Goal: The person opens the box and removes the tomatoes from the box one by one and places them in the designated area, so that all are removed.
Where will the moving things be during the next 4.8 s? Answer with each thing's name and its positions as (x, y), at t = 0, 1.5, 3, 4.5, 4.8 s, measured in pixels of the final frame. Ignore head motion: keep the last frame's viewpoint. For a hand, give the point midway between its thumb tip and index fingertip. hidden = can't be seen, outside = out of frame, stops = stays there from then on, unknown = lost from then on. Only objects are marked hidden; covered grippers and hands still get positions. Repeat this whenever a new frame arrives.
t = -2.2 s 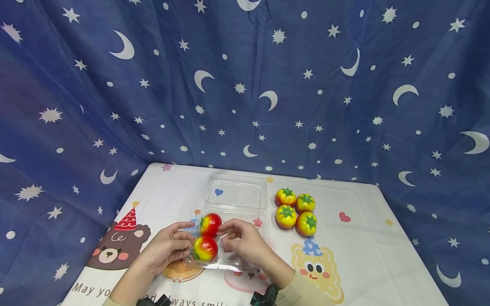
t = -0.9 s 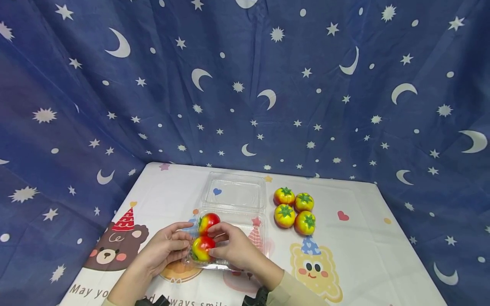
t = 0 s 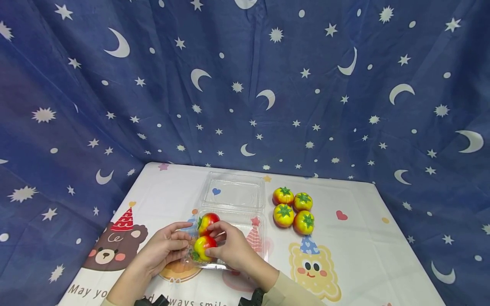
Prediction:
red and yellow tomato: (205, 248) (208, 245) (227, 238) (250, 234) (255, 234)
right hand: (205, 241) (211, 237) (233, 229) (257, 226) (263, 226)

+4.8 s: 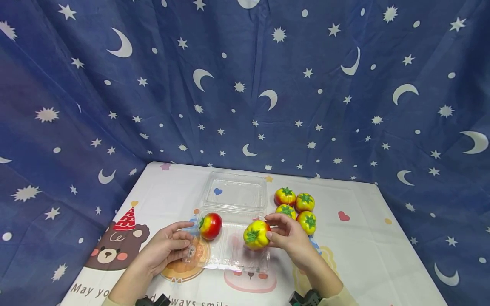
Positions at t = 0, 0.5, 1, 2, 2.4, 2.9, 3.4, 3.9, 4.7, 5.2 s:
red and yellow tomato: (257, 235) (268, 235) (276, 234) (283, 236) (283, 238) (282, 240) (283, 240) stops
right hand: (265, 226) (276, 226) (283, 227) (291, 228) (289, 231) (289, 233) (291, 233) (294, 231) (296, 228) (301, 226)

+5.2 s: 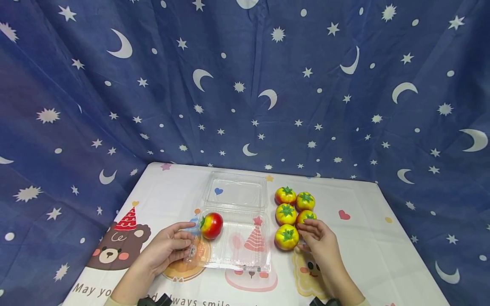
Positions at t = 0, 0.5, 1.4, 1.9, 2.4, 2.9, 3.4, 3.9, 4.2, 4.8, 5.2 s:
right hand: (302, 225) (304, 222) (301, 220) (294, 219) (284, 216) (271, 213) (261, 211) (254, 208) (249, 210) (239, 212) (231, 212)

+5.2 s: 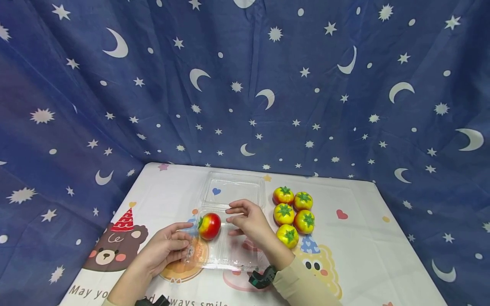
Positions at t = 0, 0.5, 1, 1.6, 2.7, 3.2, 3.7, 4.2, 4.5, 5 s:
red and yellow tomato: (209, 225) (209, 225) (209, 225) (209, 225) (209, 235) (209, 236) (209, 235) (211, 232) (215, 229) (222, 226)
right hand: (229, 212) (222, 215) (219, 216) (215, 216) (210, 224) (210, 227) (211, 226) (215, 222) (219, 220) (226, 217)

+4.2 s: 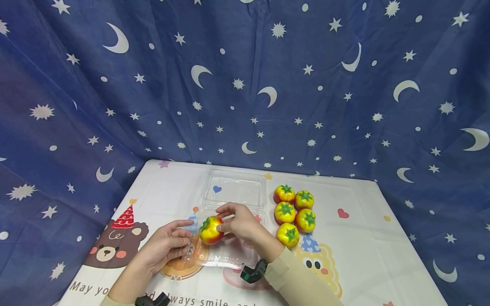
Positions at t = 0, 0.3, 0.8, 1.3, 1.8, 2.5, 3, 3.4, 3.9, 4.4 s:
red and yellow tomato: (211, 230) (215, 227) (222, 225) (229, 222) (235, 220) (247, 217) (257, 218) (266, 219) (279, 221) (294, 226)
right hand: (215, 221) (220, 219) (227, 216) (234, 214) (241, 212) (253, 209) (264, 210) (273, 211) (287, 216) (301, 220)

